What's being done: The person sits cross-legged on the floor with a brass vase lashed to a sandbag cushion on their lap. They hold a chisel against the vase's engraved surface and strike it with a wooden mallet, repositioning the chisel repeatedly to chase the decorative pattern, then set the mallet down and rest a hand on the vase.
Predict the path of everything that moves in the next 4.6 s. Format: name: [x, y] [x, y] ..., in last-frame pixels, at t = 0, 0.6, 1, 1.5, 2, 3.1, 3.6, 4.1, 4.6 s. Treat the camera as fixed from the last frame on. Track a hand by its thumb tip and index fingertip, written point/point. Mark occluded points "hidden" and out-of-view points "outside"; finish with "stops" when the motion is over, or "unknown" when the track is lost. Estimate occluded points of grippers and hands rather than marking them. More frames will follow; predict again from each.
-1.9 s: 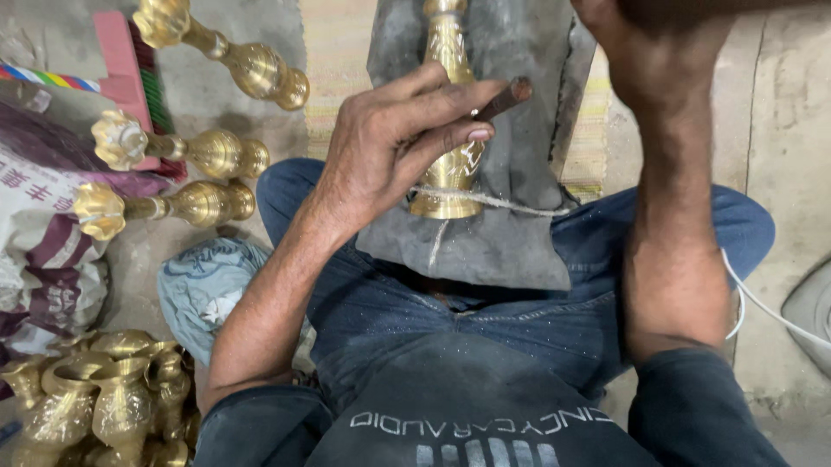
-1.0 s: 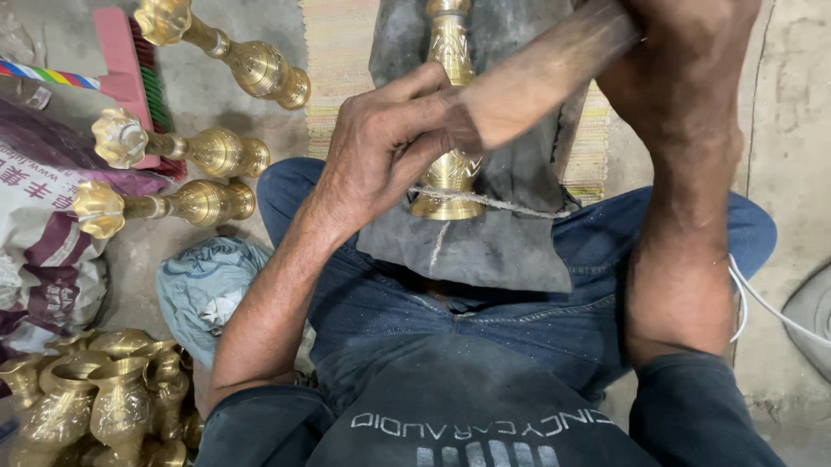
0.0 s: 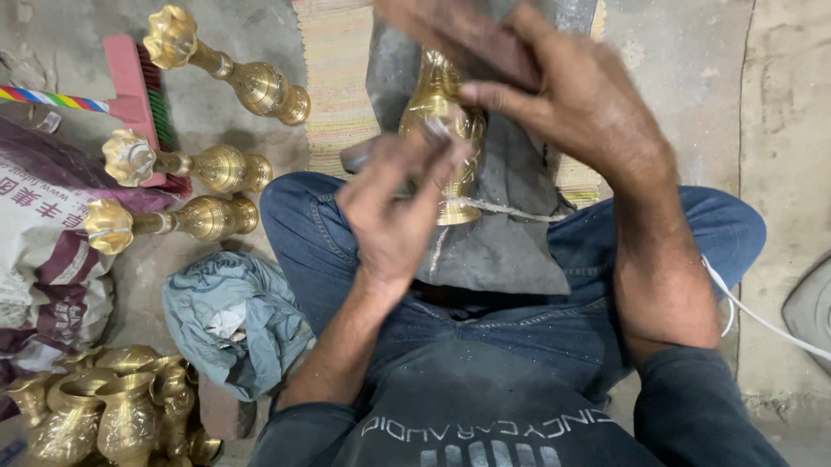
dark metal chisel: [431, 145] [457, 104] [457, 111] [458, 108] [457, 109] [462, 104] [465, 107] [466, 118] [470, 116]
wooden mallet: [467, 39] [549, 37] [553, 48] [544, 43] [526, 51] [554, 39] [560, 45] [503, 59] [576, 53]
left hand: [471, 154]/[456, 120] [470, 135]/[453, 95] [466, 133]/[450, 92] [467, 134]/[450, 98] [465, 132]/[446, 99] [468, 139]/[454, 99] [471, 142]/[458, 101] [469, 145]/[458, 104] [471, 151]/[460, 106]
right hand: [480, 109]/[505, 40] [653, 73]/[682, 24] [657, 85]/[660, 30] [637, 68]/[643, 15] [614, 58]/[629, 8] [583, 59]/[600, 38] [572, 65]/[587, 38] [547, 57]/[575, 42] [541, 71]/[573, 49]

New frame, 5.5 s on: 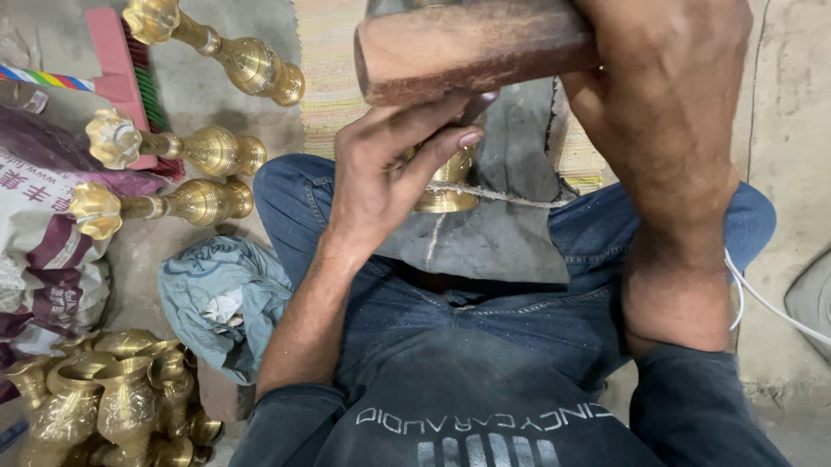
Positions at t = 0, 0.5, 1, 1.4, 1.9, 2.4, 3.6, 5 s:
dark metal chisel: [473, 112] [440, 132] [450, 135] [454, 135] [458, 135] hidden [433, 131] hidden
wooden mallet: [493, 49] [462, 42] [591, 31] [510, 66] [557, 46] [479, 102] [497, 23] [478, 87]
left hand: [467, 146]/[459, 107] [451, 163]/[442, 125] [450, 167]/[447, 131] [453, 165]/[448, 129] [454, 164]/[451, 137] [457, 164]/[459, 132] [466, 159]/[452, 116] [455, 160]/[442, 132]
right hand: [591, 62]/[585, 9] [517, 72]/[524, 17] [555, 55]/[549, 16] [561, 76]/[546, 41] [561, 60]/[559, 36] [551, 61]/[558, 44] [494, 88]/[517, 10] [589, 87]/[574, 59]

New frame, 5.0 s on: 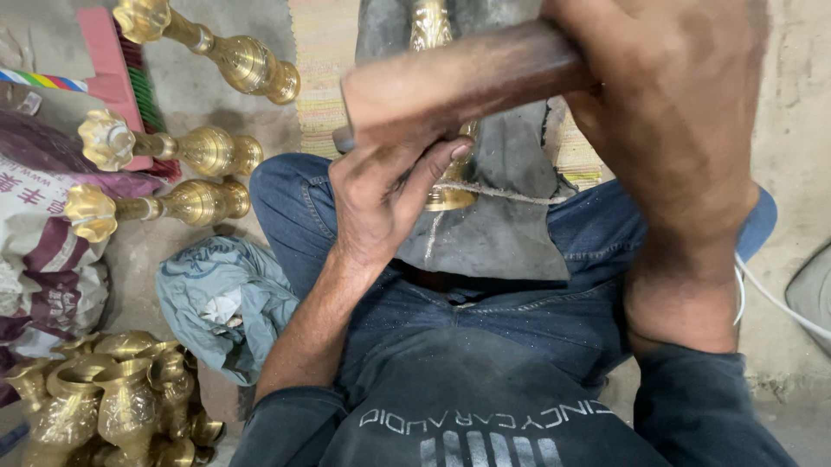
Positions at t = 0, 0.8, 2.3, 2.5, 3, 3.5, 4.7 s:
dark metal chisel: hidden [452, 128] [448, 130] [450, 130] [449, 141] [449, 135] [359, 151]
wooden mallet: [480, 78] [475, 58] [481, 59] [506, 46] [484, 61] [615, 37] [466, 33]
left hand: [457, 154]/[444, 125] [457, 155]/[441, 122] [454, 155]/[440, 125] [453, 159]/[440, 127] [453, 162]/[442, 130] [450, 161]/[439, 124] [386, 147]/[363, 113]
right hand: [595, 76]/[580, 47] [585, 76]/[570, 44] [577, 71]/[562, 41] [571, 70]/[556, 37] [563, 85]/[552, 57] [542, 73]/[559, 50] [462, 108]/[486, 2]

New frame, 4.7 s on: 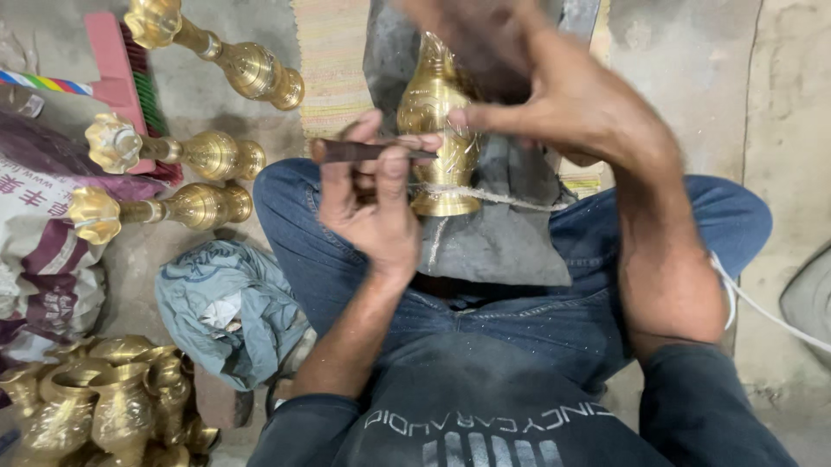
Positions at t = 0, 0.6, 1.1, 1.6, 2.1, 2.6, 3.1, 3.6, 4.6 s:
dark metal chisel: [373, 152] [444, 131] [450, 130] hidden hidden hidden hidden hidden hidden
wooden mallet: [478, 39] [536, 23] [494, 61] [517, 107] [492, 101] [517, 66] [478, 108] [485, 111] [471, 125]
left hand: [399, 148]/[378, 114] [453, 156]/[447, 126] [458, 164]/[447, 134] [444, 176]/[443, 149] [458, 174]/[457, 146] [463, 168]/[457, 134] [464, 170]/[458, 142] [462, 170]/[459, 138] [448, 166]/[443, 142]
right hand: [473, 112]/[498, 9] [504, 61]/[533, 5] [576, 61]/[574, 20] [584, 80]/[580, 53] [577, 74]/[566, 48] [573, 77]/[558, 42] [575, 91]/[564, 68] [573, 89]/[567, 68] [571, 74]/[562, 49]

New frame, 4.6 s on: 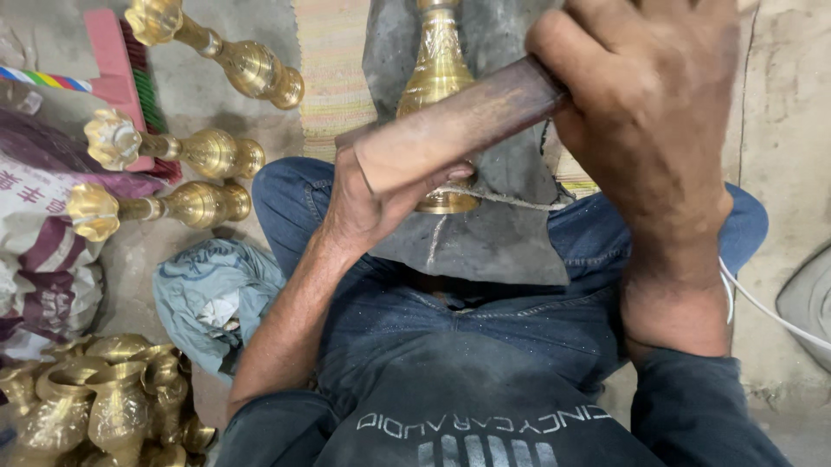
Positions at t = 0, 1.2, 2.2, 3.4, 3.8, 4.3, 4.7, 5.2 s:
wooden mallet: [474, 121] [487, 84] [481, 84] [607, 36] [598, 37] [486, 96] [486, 97] [507, 97]
left hand: [450, 163]/[445, 139] [459, 157]/[455, 124] [460, 154]/[459, 118] [461, 153]/[465, 115] [461, 150]/[465, 114] [456, 148]/[464, 133] [445, 153]/[459, 133] [421, 154]/[422, 113]
right hand: [574, 71]/[566, 44] [568, 59]/[567, 28] [562, 72]/[556, 12] [564, 50]/[557, 16] [575, 70]/[559, 25] [562, 69]/[566, 16] [576, 56]/[570, 6] [561, 49]/[560, 27]

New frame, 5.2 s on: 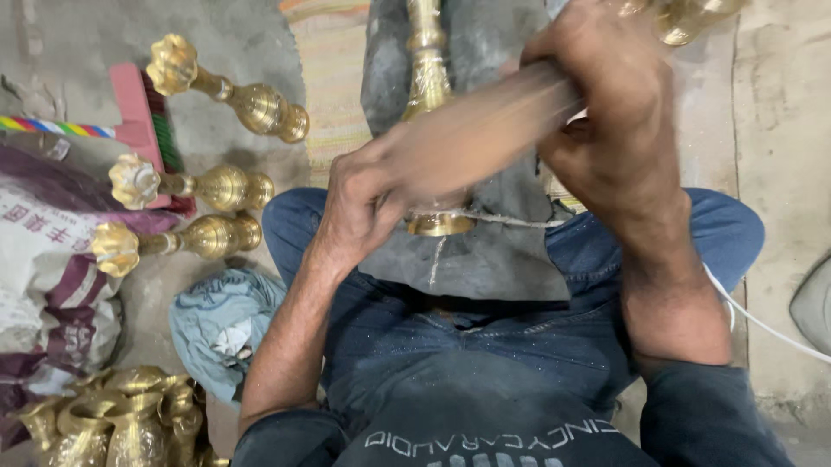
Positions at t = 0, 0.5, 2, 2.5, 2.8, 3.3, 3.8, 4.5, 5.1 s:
dark metal chisel: hidden hidden [394, 92] [393, 99] [389, 84] [436, 61] [470, 60] [487, 80] [456, 69]
wooden mallet: [493, 127] [469, 142] hidden hidden hidden outside outside [564, 51] [613, 50]
left hand: [420, 180]/[419, 143] [423, 179]/[412, 145] [419, 106]/[396, 96] [414, 106]/[388, 95] [417, 102]/[389, 82] [447, 92]/[433, 63] [470, 102]/[475, 55] [473, 115]/[490, 67] [456, 103]/[473, 51]
right hand: [540, 81]/[535, 64] [519, 99]/[523, 70] unknown

